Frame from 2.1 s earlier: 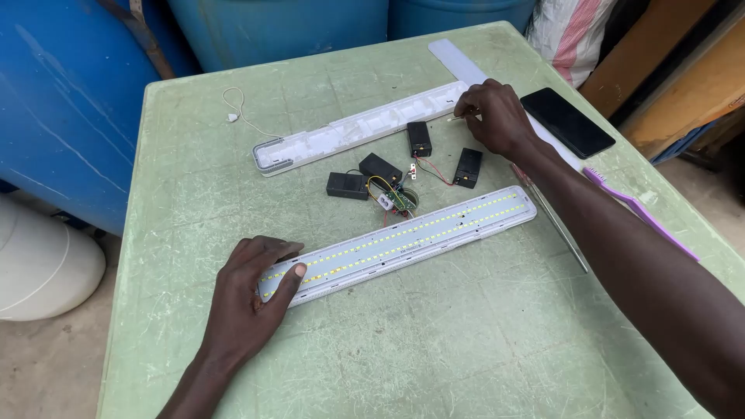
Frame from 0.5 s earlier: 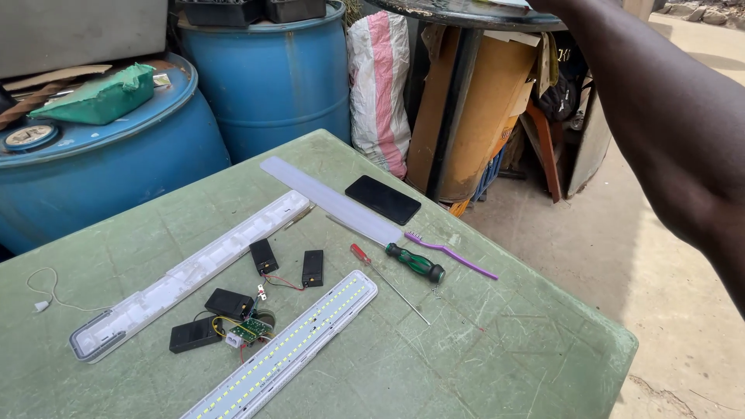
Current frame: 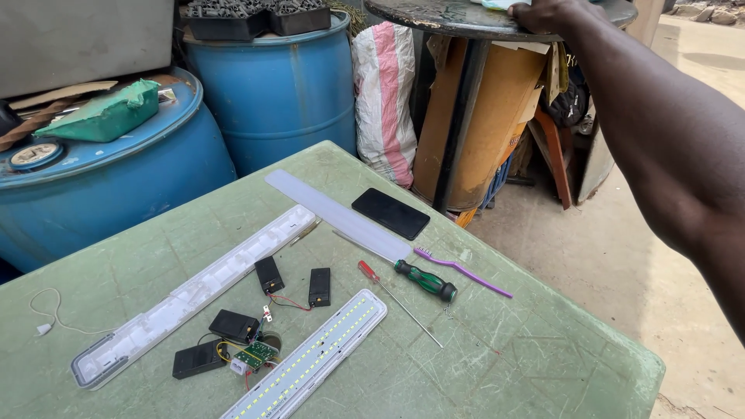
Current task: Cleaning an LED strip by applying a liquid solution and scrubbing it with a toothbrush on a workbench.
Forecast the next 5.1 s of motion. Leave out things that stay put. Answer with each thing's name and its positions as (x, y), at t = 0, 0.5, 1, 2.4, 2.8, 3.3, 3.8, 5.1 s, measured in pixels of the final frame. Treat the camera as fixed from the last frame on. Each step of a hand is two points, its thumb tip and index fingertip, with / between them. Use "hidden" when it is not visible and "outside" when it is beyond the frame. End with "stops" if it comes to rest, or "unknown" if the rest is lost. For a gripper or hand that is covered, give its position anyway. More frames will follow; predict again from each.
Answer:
white LED strip panel: (305, 365) outside stops
clear sanitizer bottle with green label: hidden (524, 114) (328, 354) outside outside outside outside outside

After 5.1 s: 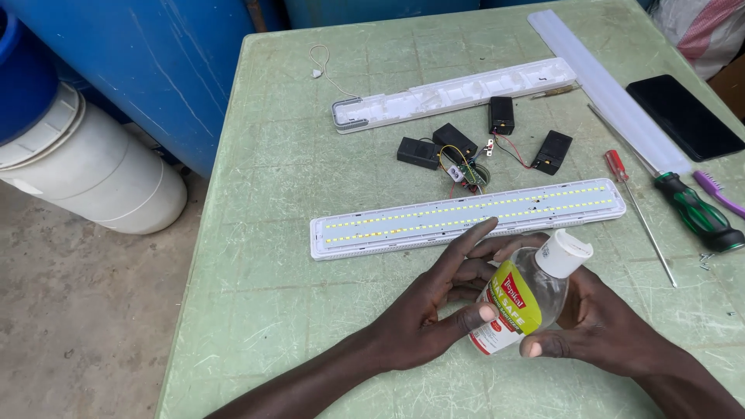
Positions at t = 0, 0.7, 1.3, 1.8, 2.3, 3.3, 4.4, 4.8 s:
white LED strip panel: (468, 218) (468, 230) (478, 227) (465, 225) (461, 229) (452, 244) (445, 242) (460, 232)
clear sanitizer bottle with green label: (520, 298) (589, 222) (535, 254) (488, 248) (485, 246) (494, 251) (483, 245) (493, 242)
left hand: (495, 311)/(492, 222) (381, 287)/(369, 241) (392, 292)/(384, 246) (389, 292)/(381, 242) (390, 292)/(382, 243) stops
right hand: (522, 348)/(499, 257) (583, 265)/(583, 172) (533, 291)/(512, 212) (499, 277)/(467, 221) (498, 276)/(464, 220) (516, 282)/(455, 215) (472, 276)/(447, 211) (478, 271)/(460, 210)

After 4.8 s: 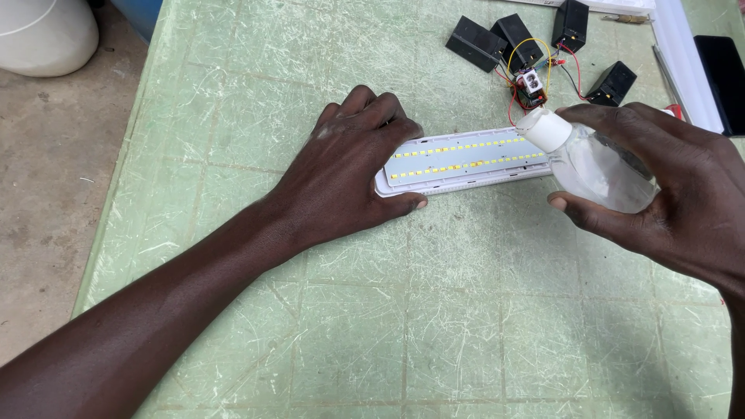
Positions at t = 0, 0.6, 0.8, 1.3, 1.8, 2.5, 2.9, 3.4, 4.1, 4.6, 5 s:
white LED strip panel: (512, 152) (529, 147) (535, 148) (537, 146) (534, 145) (537, 137) (538, 136) (539, 137) (537, 137) (540, 139) (543, 139)
clear sanitizer bottle with green label: (591, 166) (699, 166) (705, 166) (707, 156) (711, 156) (714, 153) (716, 153) (718, 154) (713, 159) (742, 146) (739, 144)
left hand: (423, 205)/(421, 146) (419, 204)/(430, 145) (425, 202)/(433, 144) (429, 200)/(434, 139) (426, 197)/(430, 138) (420, 179)/(427, 113) (420, 181)/(428, 113) (420, 181)/(429, 113) (417, 179)/(428, 112) (417, 179)/(429, 114) (415, 186)/(425, 107)
right hand: (554, 198)/(557, 118) (662, 200)/(675, 115) (670, 197)/(682, 128) (671, 182)/(680, 124) (674, 183)/(691, 121) (677, 178)/(691, 113) (680, 180)/(696, 110) (682, 181)/(701, 114) (678, 186)/(699, 123) (703, 169)/(738, 106) (696, 170)/(713, 100)

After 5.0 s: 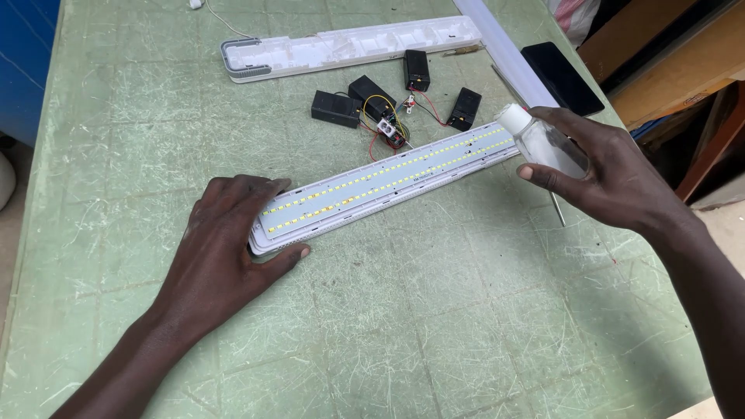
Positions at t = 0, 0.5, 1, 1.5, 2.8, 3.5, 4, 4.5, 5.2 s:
clear sanitizer bottle with green label: (545, 145) (370, 204) (376, 204) (375, 208) (606, 78) (515, 48) (519, 47) (505, 41) (492, 40)
left hand: (304, 254)/(291, 185) (289, 258)/(270, 203) (289, 258)/(265, 209) (289, 258)/(264, 208) (288, 260)/(279, 204) stops
right hand: (523, 174)/(517, 115) (354, 251)/(343, 179) (359, 250)/(343, 182) (356, 254)/(342, 185) (604, 79)/(615, 31) (506, 63)/outside (509, 57)/(519, 30) (509, 47)/(513, 17) outside

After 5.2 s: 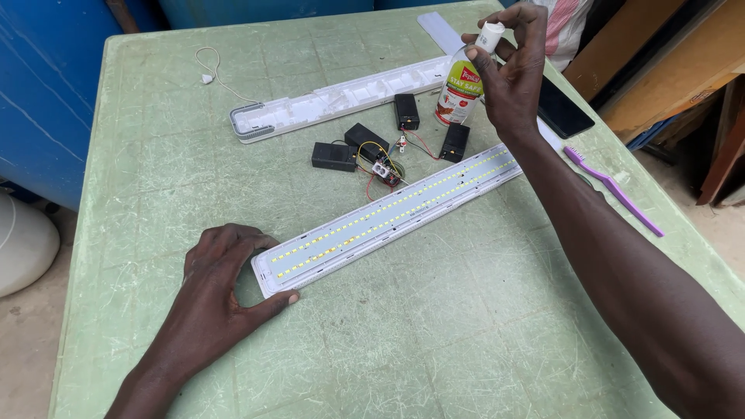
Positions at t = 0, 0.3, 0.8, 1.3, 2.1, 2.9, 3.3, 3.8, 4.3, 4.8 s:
white LED strip panel: (398, 216) (395, 217) (394, 216) (395, 217) (391, 219) (384, 233) (386, 231) (390, 230) stops
purple toothbrush: (613, 189) (613, 189) (613, 189) (613, 189) (613, 189) (569, 181) (530, 197) (534, 186) (514, 195) (507, 198)
left hand: (294, 299)/(281, 247) (294, 298)/(282, 247) (294, 297)/(280, 246) (292, 298)/(280, 246) (289, 302)/(280, 249) (283, 328)/(271, 270) (319, 312)/(305, 243) (333, 295)/(320, 236) stops
right hand: (467, 46)/(500, 24) (468, 44)/(491, 26) (475, 35)/(493, 21) (457, 55)/(498, 7) (607, 98)/(620, 106) (579, 210)/(575, 210) (548, 220)/(532, 196) (548, 207)/(535, 178) (541, 226)/(516, 191) (533, 227)/(509, 195)

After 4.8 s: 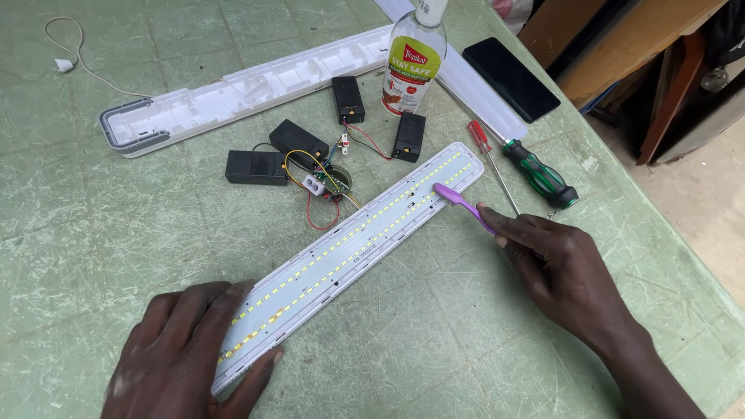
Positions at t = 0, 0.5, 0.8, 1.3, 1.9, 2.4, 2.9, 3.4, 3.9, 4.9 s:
purple toothbrush: (474, 211) (472, 209) (489, 192) (483, 186) (467, 192) (487, 182) (482, 176) (482, 174) (458, 207) (411, 248)
right hand: (505, 243)/(476, 207) (507, 240)/(475, 203) (520, 227)/(493, 189) (516, 222)/(490, 186) (502, 228)/(470, 189) (520, 223)/(493, 182) (511, 210)/(485, 175) (511, 210)/(486, 174) (491, 246)/(466, 206) (447, 289)/(419, 247)

